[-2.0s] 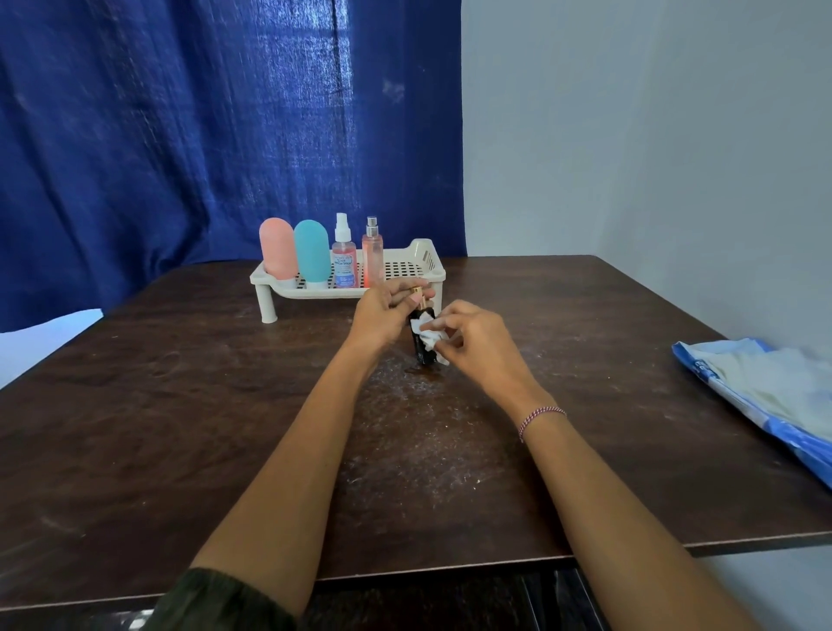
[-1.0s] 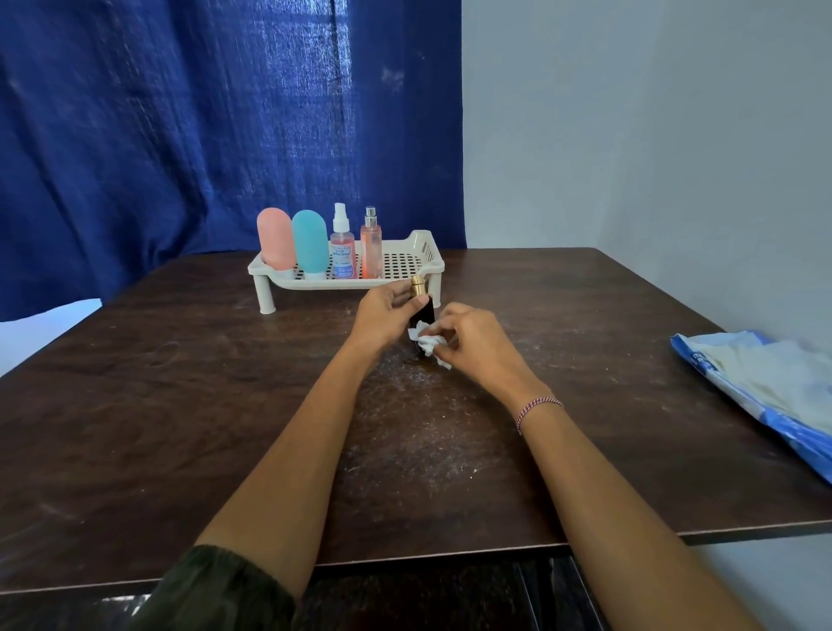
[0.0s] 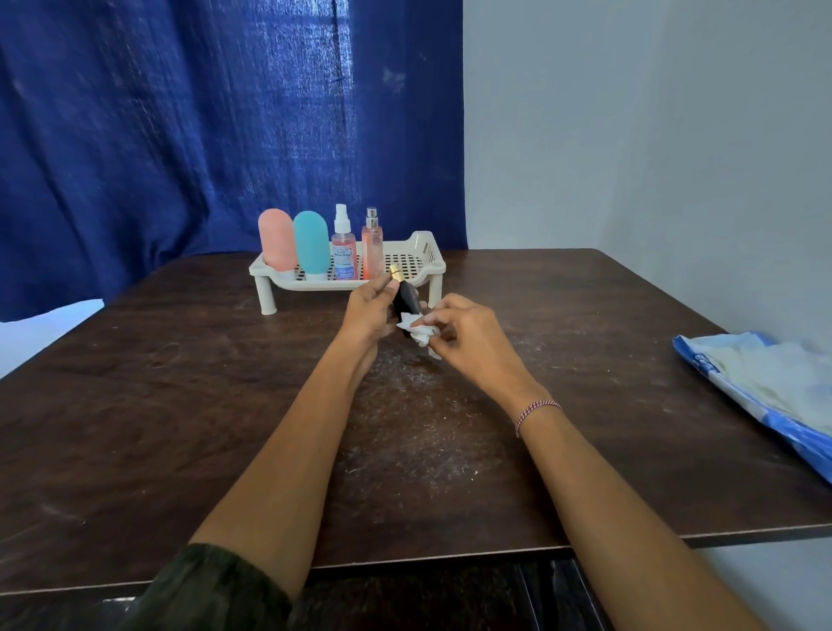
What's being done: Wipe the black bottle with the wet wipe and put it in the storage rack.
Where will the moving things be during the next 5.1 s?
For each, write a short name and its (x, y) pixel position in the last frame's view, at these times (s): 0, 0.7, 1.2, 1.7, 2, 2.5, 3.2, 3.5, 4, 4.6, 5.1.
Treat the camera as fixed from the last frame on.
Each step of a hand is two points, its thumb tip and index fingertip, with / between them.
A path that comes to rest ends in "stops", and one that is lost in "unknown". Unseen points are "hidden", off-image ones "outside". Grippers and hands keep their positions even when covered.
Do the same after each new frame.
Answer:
black bottle with gold sprayer: (410, 303) (404, 311) (401, 306) (404, 313) (403, 314) (410, 319) (407, 309) (409, 314) (409, 312) (420, 316) (400, 307)
crumpled white wet wipe: (419, 330) (420, 325) (418, 317) (417, 316) (409, 321) (430, 299) (434, 306) (427, 304) (433, 304) (432, 283) (416, 301)
left hand: (393, 287)/(399, 276) (396, 283)/(417, 279) (393, 282)/(417, 278) (405, 284)/(431, 282) (403, 284)/(425, 283) (412, 286)/(432, 283) (417, 270)/(432, 279) (410, 276)/(429, 276) (410, 278)/(430, 278) (423, 284)/(437, 280) (397, 276)/(422, 272)
right hand: (429, 336)/(414, 317) (425, 331)/(414, 308) (427, 327)/(415, 306) (429, 324)/(418, 302) (420, 333)/(406, 313) (438, 314)/(428, 285) (436, 311)/(429, 286) (431, 313)/(423, 285) (442, 310)/(427, 289) (447, 296)/(440, 272) (433, 312)/(418, 292)

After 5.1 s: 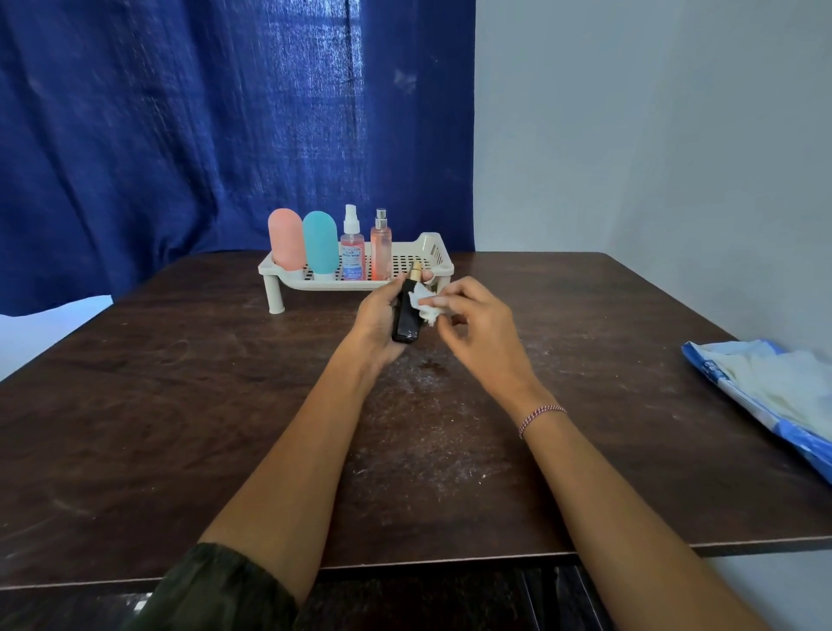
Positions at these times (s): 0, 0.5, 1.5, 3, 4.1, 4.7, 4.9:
crumpled white wet wipe: (425, 303) (398, 313) (405, 321) (407, 324) (392, 333) (424, 301) (404, 318)
left hand: (406, 277)/(430, 274) (396, 273)/(420, 272) (397, 272)/(425, 278) (399, 275)/(416, 274) stops
right hand: (442, 314)/(427, 293) (403, 334)/(399, 319) (418, 324)/(407, 306) (410, 336)/(409, 322) (405, 340)/(390, 325) (428, 312)/(421, 291) (411, 329)/(402, 311)

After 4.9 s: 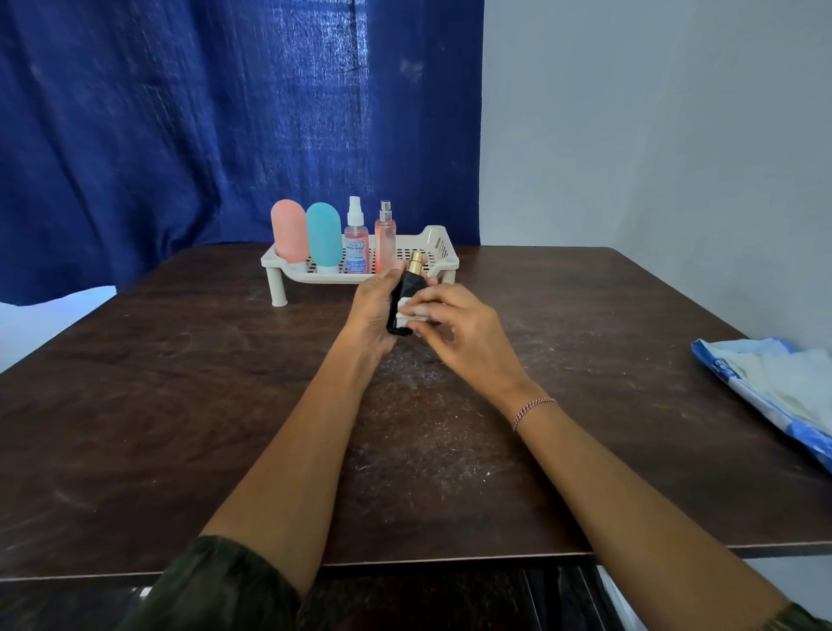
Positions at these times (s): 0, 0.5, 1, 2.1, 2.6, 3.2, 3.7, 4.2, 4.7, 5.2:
black bottle with gold sprayer: (406, 298) (419, 319) (429, 317) (438, 290) (434, 283) (430, 274) (427, 273) (423, 267) (442, 278) (445, 279)
crumpled white wet wipe: (408, 312) (436, 291) (452, 285) (466, 288) (476, 276) (458, 288) (459, 289) (449, 282) (454, 279) (465, 277)
left hand: (403, 263)/(422, 265) (433, 277)/(451, 278) (444, 294)/(450, 283) (448, 298)/(425, 265) (449, 296)/(434, 267) (427, 267)/(409, 230) (414, 266)/(419, 256) (411, 260)/(416, 250) (434, 269)/(430, 242) (436, 272)/(430, 237)
right hand: (415, 324)/(406, 305) (441, 302)/(434, 277) (454, 292)/(454, 270) (460, 289)/(464, 272) (467, 280)/(474, 255) (451, 293)/(453, 268) (451, 290)/(458, 270) (446, 288)/(448, 265) (456, 278)/(459, 260) (465, 278)/(468, 262)

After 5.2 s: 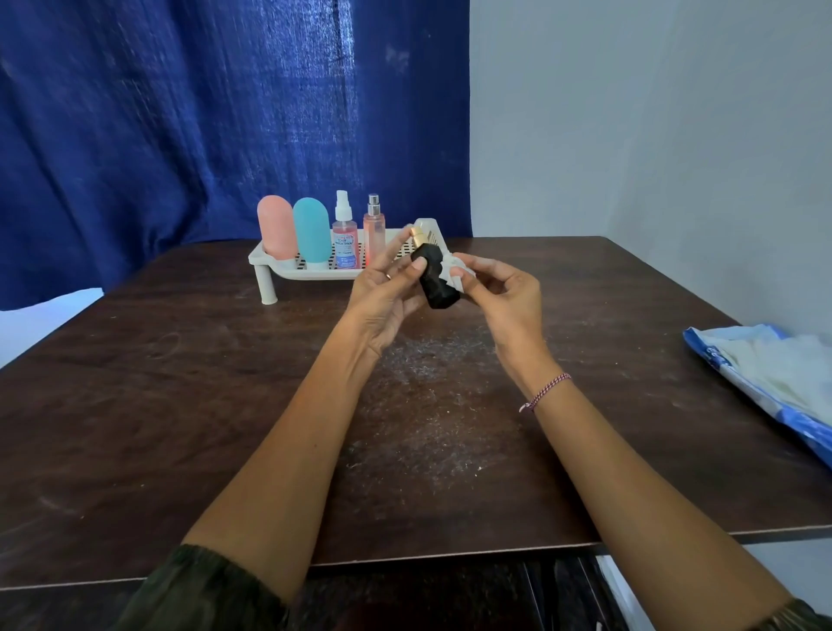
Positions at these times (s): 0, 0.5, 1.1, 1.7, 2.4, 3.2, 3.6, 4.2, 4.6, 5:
black bottle with gold sprayer: (434, 273) (401, 266) (424, 277) (428, 261) (404, 233) (395, 242) stops
crumpled white wet wipe: (454, 271) (429, 346) stops
left hand: (425, 267)/(418, 231) (403, 259)/(382, 224) (430, 273)/(407, 236) (417, 272)/(409, 255) (391, 246)/(385, 239) (383, 254)/(380, 249) (385, 254)/(382, 250) (378, 250)/(372, 246) (388, 268)/(386, 267) (413, 324)/(417, 329)
right hand: (454, 272)/(457, 255) (439, 289)/(435, 305) (421, 300)/(439, 267) (425, 275)/(442, 245) (403, 245)/(412, 225) (396, 250)/(404, 235) (395, 251)/(404, 236) (417, 241)/(417, 212) (416, 263)/(416, 250) (423, 347)/(436, 330)

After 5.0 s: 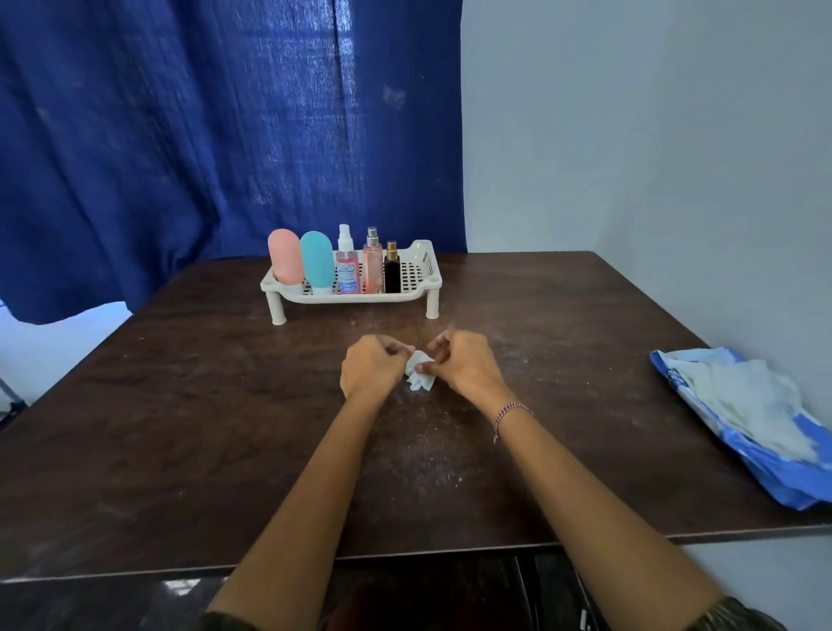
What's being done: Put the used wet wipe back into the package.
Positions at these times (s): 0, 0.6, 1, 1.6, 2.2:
crumpled white wet wipe: (420, 371) (453, 364) (514, 377) (600, 380) (661, 399)
left hand: (407, 347)/(411, 351) (448, 358)/(446, 355) (492, 366)/(497, 372) (575, 367)/(576, 367) (661, 397)/(652, 368)
right hand: (416, 369)/(428, 353) (464, 367)/(462, 338) (532, 369)/(527, 346) (632, 360)/(634, 351) (665, 380)/(673, 352)

